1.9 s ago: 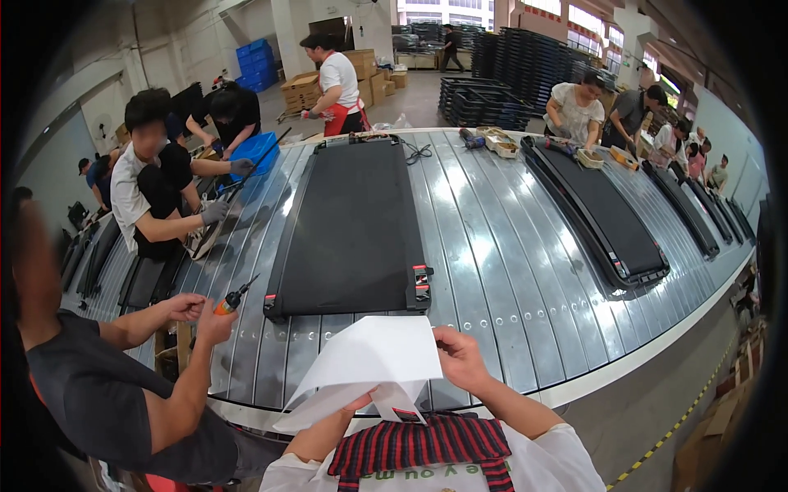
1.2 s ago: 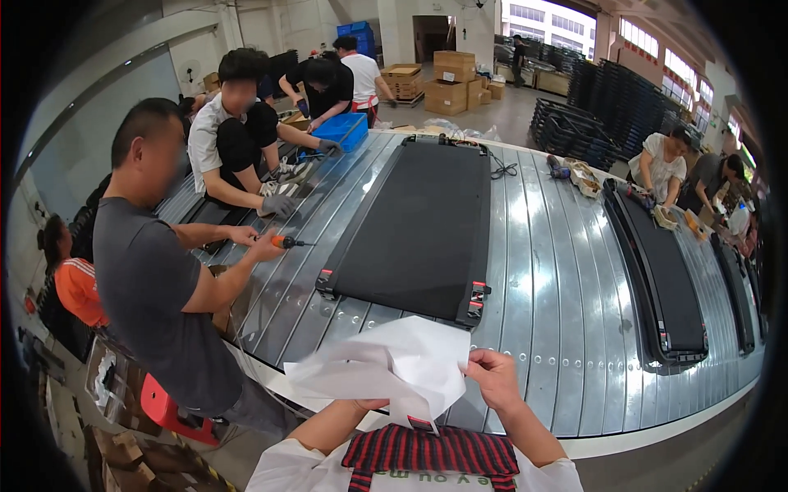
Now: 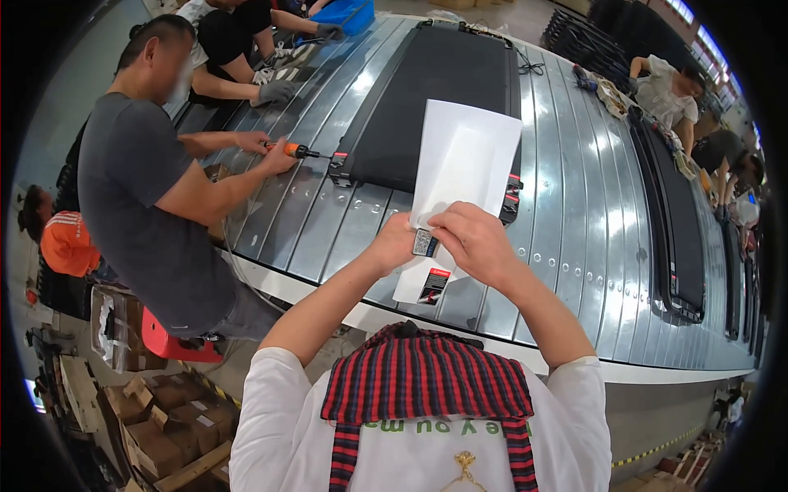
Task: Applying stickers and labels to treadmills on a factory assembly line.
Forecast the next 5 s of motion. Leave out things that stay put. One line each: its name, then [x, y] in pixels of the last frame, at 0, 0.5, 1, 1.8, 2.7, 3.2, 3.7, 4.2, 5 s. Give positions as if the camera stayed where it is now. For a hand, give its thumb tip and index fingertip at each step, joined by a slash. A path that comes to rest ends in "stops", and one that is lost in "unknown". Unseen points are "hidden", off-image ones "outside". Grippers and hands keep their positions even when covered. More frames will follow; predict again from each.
small QR code sticker: [425, 244] [371, 232] [374, 179] [357, 150] [353, 154] [355, 155] [350, 149] stops
large white backing sheet: [465, 164] [423, 179] [361, 256] [348, 211] [339, 193] [339, 191] [340, 192] [339, 199] [333, 209]
narrow backing strip with red and black label: [433, 256] [386, 233] hidden hidden hidden hidden [333, 203] hidden hidden
left hand: [439, 236]/[442, 230] [386, 226]/[390, 216] [339, 237]/[345, 236] [326, 199]/[330, 195] [319, 182]/[322, 180] [321, 179]/[323, 178] [326, 176]/[327, 175] [328, 175]/[330, 176] [329, 183]/[329, 185]
right hand: [441, 233]/[438, 225] [392, 235]/[391, 231] [385, 182]/[388, 183] [364, 152]/[366, 154] [361, 156]/[362, 160] [363, 156]/[363, 159] [364, 155]/[364, 159] [366, 156]/[364, 159] [345, 173]/[348, 167]

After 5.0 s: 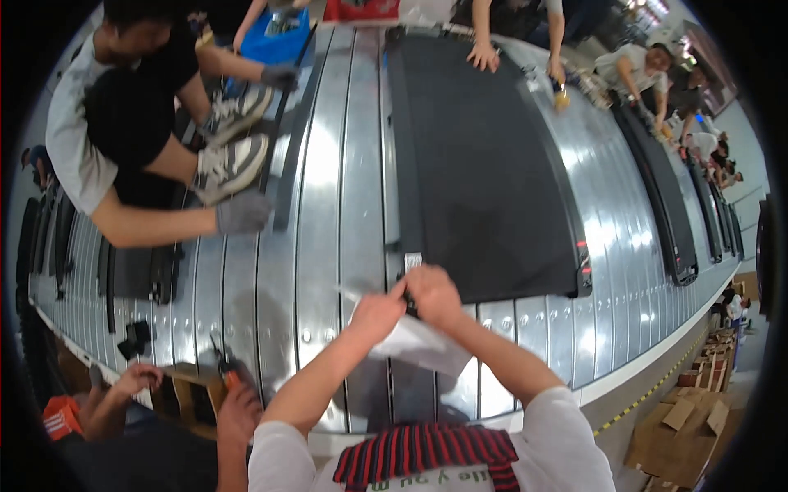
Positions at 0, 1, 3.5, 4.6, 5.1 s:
small QR code sticker: [412, 262] [437, 272] hidden hidden hidden
large white backing sheet: [419, 344] [517, 398] outside outside outside
narrow backing strip with red and black label: hidden hidden [548, 461] outside outside
orange drink bottle: [559, 92] [604, 216] [632, 197] [571, 454] [558, 480]
left hand: [395, 310]/[392, 310] [433, 434]/[424, 426] [534, 475]/[528, 468] outside outside
right hand: [413, 291]/[411, 280] [597, 239]/[610, 230] [662, 218]/[652, 209] [596, 465]/[586, 464] [585, 484]/[575, 487]

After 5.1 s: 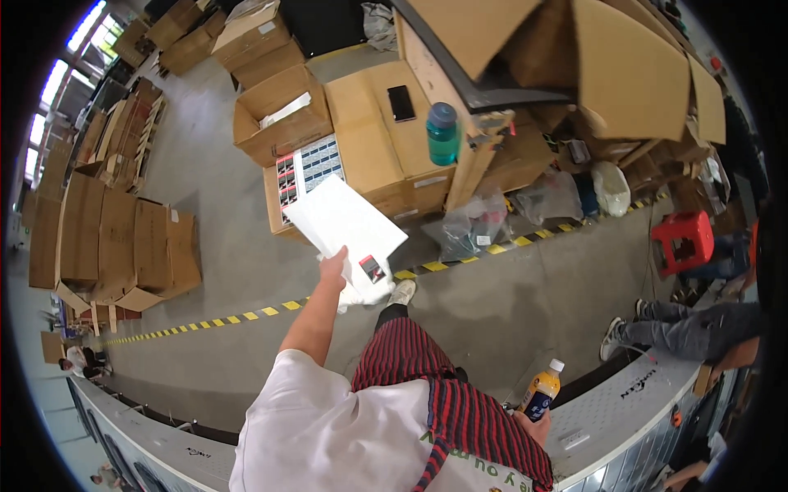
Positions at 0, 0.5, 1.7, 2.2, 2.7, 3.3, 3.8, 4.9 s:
large white backing sheet: [345, 224] [282, 187] hidden [308, 172] stops
narrow backing strip with red and black label: [359, 256] [291, 205] hidden hidden hidden hidden hidden hidden
orange drink bottle: [540, 395] [473, 343] [388, 472] [241, 323] [218, 281] [182, 372] [173, 412] [239, 430]
left hand: [346, 249]/[341, 248] [287, 209]/[290, 207] [378, 476]/[391, 470] [237, 318]/[255, 318] [217, 292]/[229, 286] [186, 366]/[197, 378] [181, 394]/[193, 411] [238, 413]/[263, 421]
right hand: [519, 413]/[531, 403] [451, 353]/[471, 348] [362, 473]/[403, 478] [251, 381]/[279, 370] [189, 330]/[206, 317] [169, 377]/[177, 388] [152, 412]/[157, 422] [210, 436]/[223, 445]

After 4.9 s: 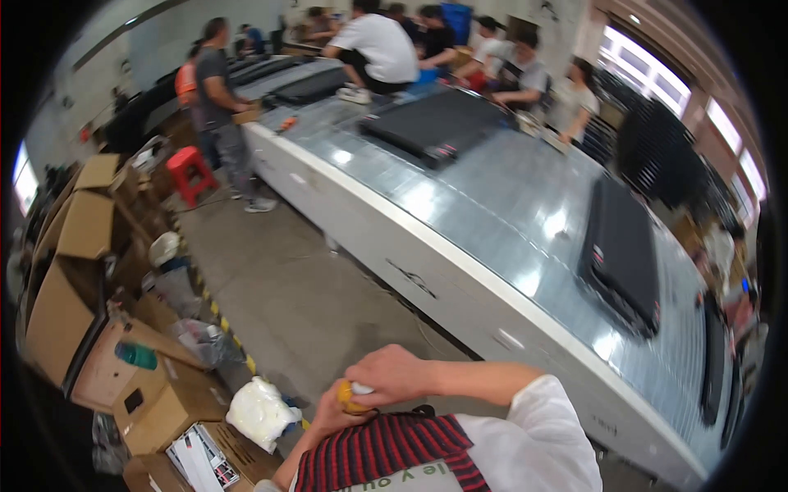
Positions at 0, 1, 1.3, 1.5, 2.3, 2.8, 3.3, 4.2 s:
large white backing sheet: [195, 461] [195, 461] [195, 461] [195, 461] [195, 461] [195, 461] [198, 465] [296, 421]
narrow backing strip with red and black label: hidden [192, 452] [192, 452] [192, 452] [192, 452] [192, 452] [195, 452] [285, 425]
orange drink bottle: [353, 396] [246, 299] [185, 331] [148, 355] [133, 379] [137, 388] [137, 389] [164, 452]
left hand: [368, 419]/[354, 389] [265, 303]/[238, 301] [239, 358]/[220, 367] [228, 392]/[218, 406] [224, 427]/[227, 438] [220, 461]/[234, 473] [222, 482]/outside [311, 400]/[329, 400]
right hand: [356, 410]/[357, 391] [240, 292]/[236, 282] [177, 323]/[175, 315] [141, 347]/[138, 338] [124, 377]/[121, 372] [127, 381]/[123, 376] [125, 379]/[121, 377] [147, 444]/[145, 438]

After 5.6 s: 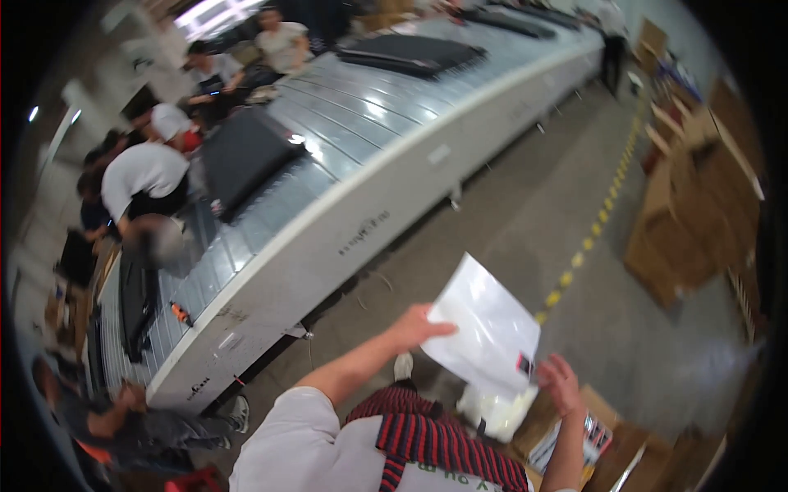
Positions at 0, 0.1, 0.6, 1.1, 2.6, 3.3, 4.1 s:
large white backing sheet: [483, 326] [454, 312] [354, 194] [250, 194] [242, 295] [417, 364] [640, 479]
narrow backing strip with red and black label: [507, 351] [482, 336] [342, 228] [265, 213] [273, 285] [429, 307] [513, 399]
left hand: [454, 328]/[455, 317] [427, 311]/[433, 299] [258, 233]/[274, 211] [264, 212]/[265, 211] [260, 291]/[262, 298] [437, 336]/[437, 339] [661, 472]/[659, 477]
right hand: [551, 369]/[553, 354] [516, 352]/[514, 335] [385, 237]/[393, 219] [294, 212]/[296, 215] [280, 270]/[283, 276] [420, 329]/[419, 333] [513, 384]/[510, 388]

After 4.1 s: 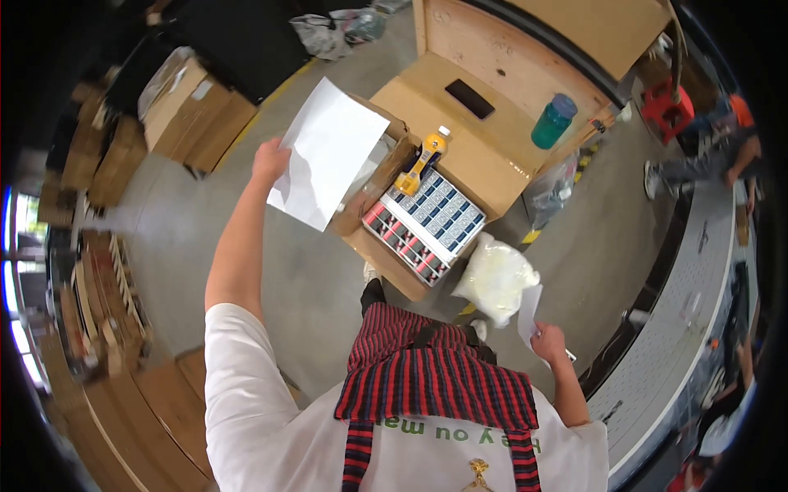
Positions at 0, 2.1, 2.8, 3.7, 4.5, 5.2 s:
large white backing sheet: [326, 153] [353, 164] stops
narrow backing strip with red and black label: [532, 317] [385, 259] [394, 271] [394, 265] [377, 277] [366, 280]
orange drink bottle: [422, 161] [419, 169] [519, 114] [492, 130] stops
left hand: [287, 151]/[285, 141] [379, 271]/[379, 268] [387, 284]/[387, 282] [389, 277]/[388, 276] [371, 287]/[371, 286] [361, 293]/[363, 290]
right hand: [536, 337]/[536, 331] [409, 182]/[432, 186] [501, 125]/[519, 123] [485, 132]/[490, 143] [457, 242]/[465, 257] [461, 244]/[464, 258]

